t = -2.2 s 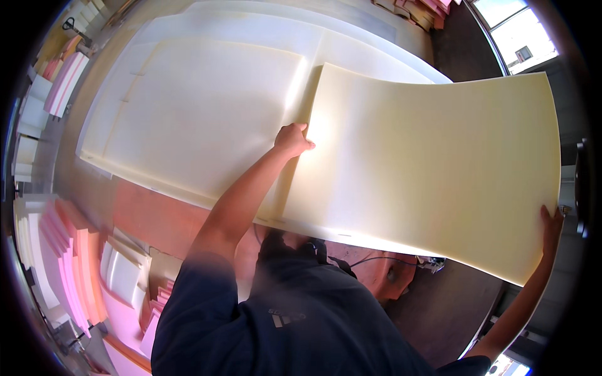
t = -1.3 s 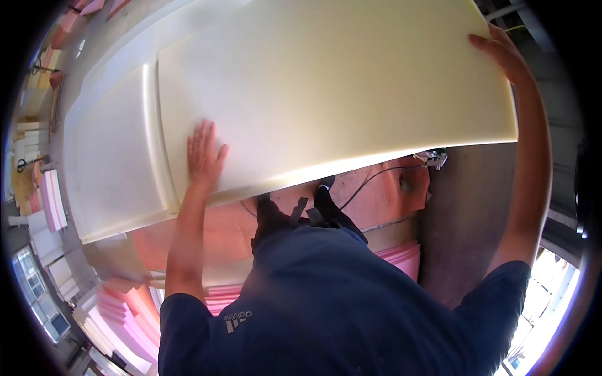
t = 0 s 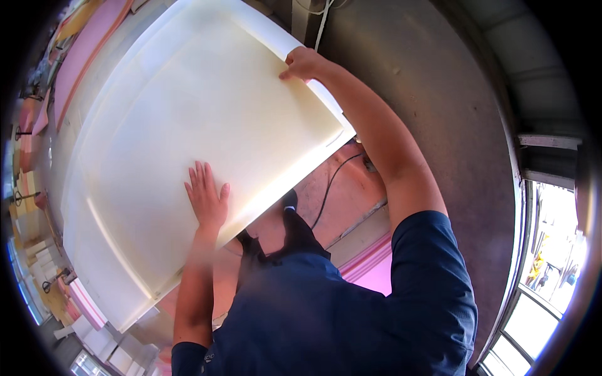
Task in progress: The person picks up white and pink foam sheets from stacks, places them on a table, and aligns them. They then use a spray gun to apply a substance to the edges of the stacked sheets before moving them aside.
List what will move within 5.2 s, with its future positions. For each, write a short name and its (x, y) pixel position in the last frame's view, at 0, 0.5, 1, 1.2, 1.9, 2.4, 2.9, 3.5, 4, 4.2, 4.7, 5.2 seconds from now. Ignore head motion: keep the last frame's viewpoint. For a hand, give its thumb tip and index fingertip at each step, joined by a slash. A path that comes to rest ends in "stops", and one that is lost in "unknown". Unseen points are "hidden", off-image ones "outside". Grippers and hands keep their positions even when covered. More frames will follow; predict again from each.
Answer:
cream-white foam sheet: (207, 146) (210, 144) (204, 143) (197, 144) (160, 174) (149, 191) (151, 204) (167, 183) (182, 173) (187, 171) (203, 151) (203, 151)
left hand: (226, 185)/(205, 165) (238, 178)/(214, 156) (241, 178)/(215, 156) (240, 178)/(215, 156) (248, 176)/(221, 157) (163, 205)/(142, 202) (117, 221)/(118, 226) (115, 214)/(116, 216) (115, 218)/(116, 220) (114, 216)/(111, 217) (134, 229)/(115, 228) (175, 196)/(151, 191)
right hand: (281, 78)/(290, 70) (280, 83)/(287, 73) (280, 85)/(287, 77) (280, 87)/(288, 77) (285, 122)/(289, 89) (273, 81)/(293, 58) (106, 174)/(101, 168) (97, 170)/(99, 170) (100, 175)/(101, 173) (104, 189)/(101, 180) (137, 120)/(144, 91) (295, 141)/(303, 106)

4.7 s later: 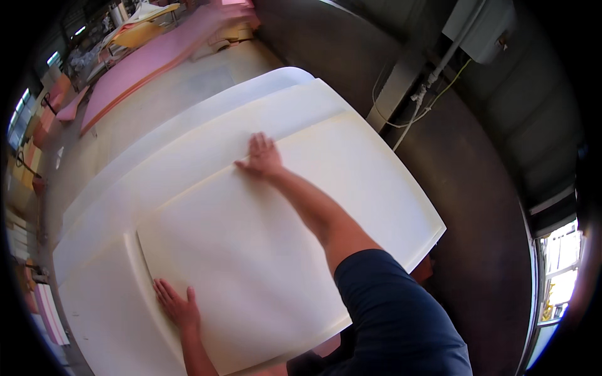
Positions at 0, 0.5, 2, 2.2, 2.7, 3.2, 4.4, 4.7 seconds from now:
cream-white foam sheet: (273, 235) (273, 235) (284, 221) (282, 220) (260, 212) stops
metal spray gun with green handle: hidden (422, 229) (422, 229) (422, 229) (422, 229) (422, 229) (413, 270) (377, 350)
left hand: (187, 290)/(158, 280) (271, 267)/(244, 255) (321, 114)/(318, 115) (317, 115)/(313, 117) (335, 119)/(325, 104) (277, 181)/(259, 166) (366, 339)/(353, 328) (375, 370)/(374, 363)
right hand: (234, 167)/(249, 140) (406, 229)/(412, 201) unknown

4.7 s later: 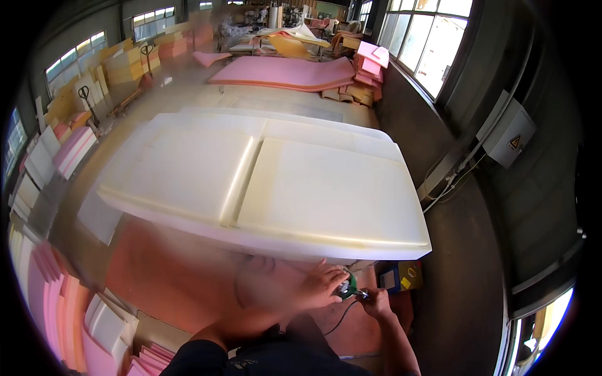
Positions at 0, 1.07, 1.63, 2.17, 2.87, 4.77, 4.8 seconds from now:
metal spray gun with green handle: (348, 286) (435, 283) (441, 291) (445, 288) (443, 257) (357, 314) (362, 317)
left hand: (338, 296)/(346, 276) (433, 287)/(441, 278) (332, 294)/(330, 281) (263, 318)/(255, 309) (261, 324)/(252, 316) (233, 328)/(227, 327) (235, 328)/(229, 327)
right hand: (359, 297)/(361, 293) (430, 296)/(432, 287) (444, 295)/(445, 295) (449, 290)/(450, 290) (448, 257)/(450, 258) (361, 321)/(366, 317) (366, 323)/(370, 319)

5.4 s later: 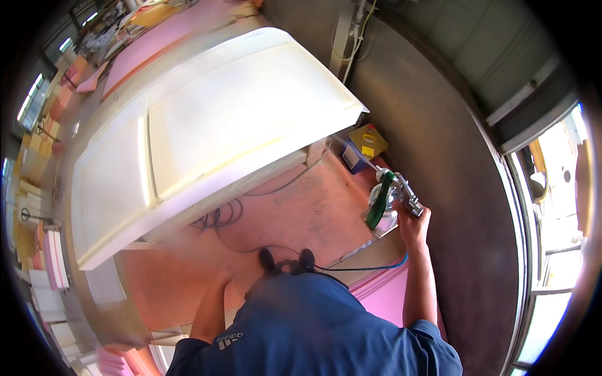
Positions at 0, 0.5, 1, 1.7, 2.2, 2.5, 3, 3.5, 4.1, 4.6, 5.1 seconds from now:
metal spray gun with green handle: (388, 198) (403, 191) (344, 171) (311, 192) (379, 184) (334, 199) (328, 204) (403, 197) (339, 205) (420, 156) (417, 164)
left hand: (237, 268)/(232, 268) (231, 266)/(227, 268) (228, 286)/(221, 286) (233, 286)/(226, 285) (228, 270)/(224, 267) (233, 275)/(227, 274) (236, 283)/(228, 281) (244, 266)/(238, 266) (247, 287)/(243, 282) (246, 270)/(241, 269) (254, 280)/(248, 277)
right hand: (395, 206)/(399, 207) (410, 193)/(411, 201) (357, 173)/(358, 178) (321, 196)/(326, 189) (386, 190)/(389, 192) (345, 205)/(348, 206) (337, 210)/(342, 209) (411, 204)/(412, 209) (347, 213)/(353, 205) (424, 152)/(427, 155) (426, 161)/(427, 169)

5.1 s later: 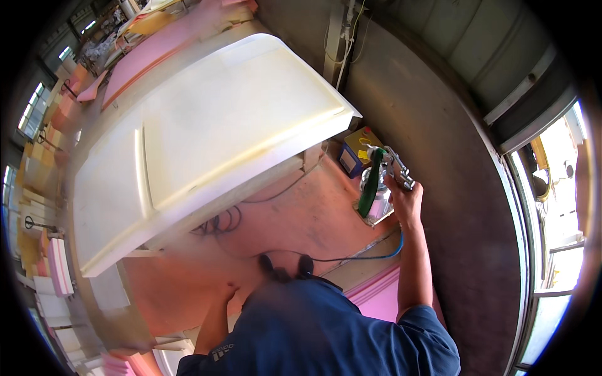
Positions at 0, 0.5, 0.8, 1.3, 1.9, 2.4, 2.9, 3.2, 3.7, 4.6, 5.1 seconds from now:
metal spray gun with green handle: (379, 181) (364, 197) (303, 220) (213, 226) (177, 207) (153, 192) (108, 217) (92, 223) (80, 225) (90, 260) (122, 268)
left hand: (239, 286)/(234, 282) (244, 290)/(237, 286) (240, 297)/(233, 296) (216, 336)/(212, 337) (182, 310)/(179, 310) (165, 287)/(163, 286) (142, 299)/(141, 297) (137, 310)/(136, 311) (138, 312)/(137, 311) (136, 307)/(136, 306) (139, 299)/(137, 299)
right hand: (389, 178)/(390, 186) (368, 199)/(373, 198) (307, 219)/(315, 218) (216, 225)/(223, 226) (180, 205)/(183, 199) (153, 193)/(157, 189) (107, 217)/(109, 221) (91, 223)/(91, 218) (79, 224)/(81, 227) (89, 263)/(93, 261) (122, 273)/(125, 276)

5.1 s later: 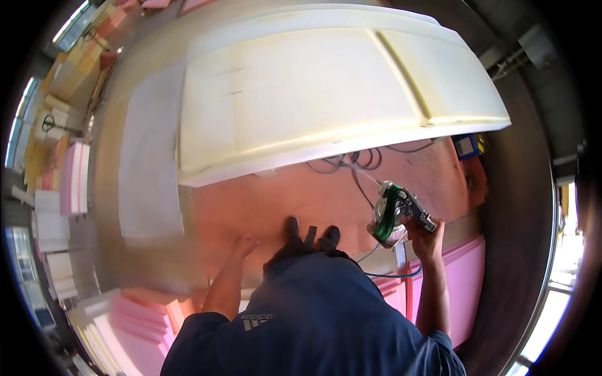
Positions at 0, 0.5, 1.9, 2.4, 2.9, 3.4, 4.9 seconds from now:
metal spray gun with green handle: (395, 212) (447, 215) (373, 188) (443, 217) (351, 213) (435, 216) (449, 216)
left hand: (260, 246)/(252, 245) (261, 233)/(253, 226) (267, 248)/(258, 245) (270, 236)/(262, 231) (263, 253)/(253, 253) (265, 238)/(260, 237) (293, 219)/(288, 214)
right hand: (405, 221)/(408, 224) (453, 221)/(453, 228) (388, 199)/(391, 198) (446, 225)/(447, 223) (364, 224)/(367, 215) (440, 228)/(440, 229) (454, 228)/(457, 225)

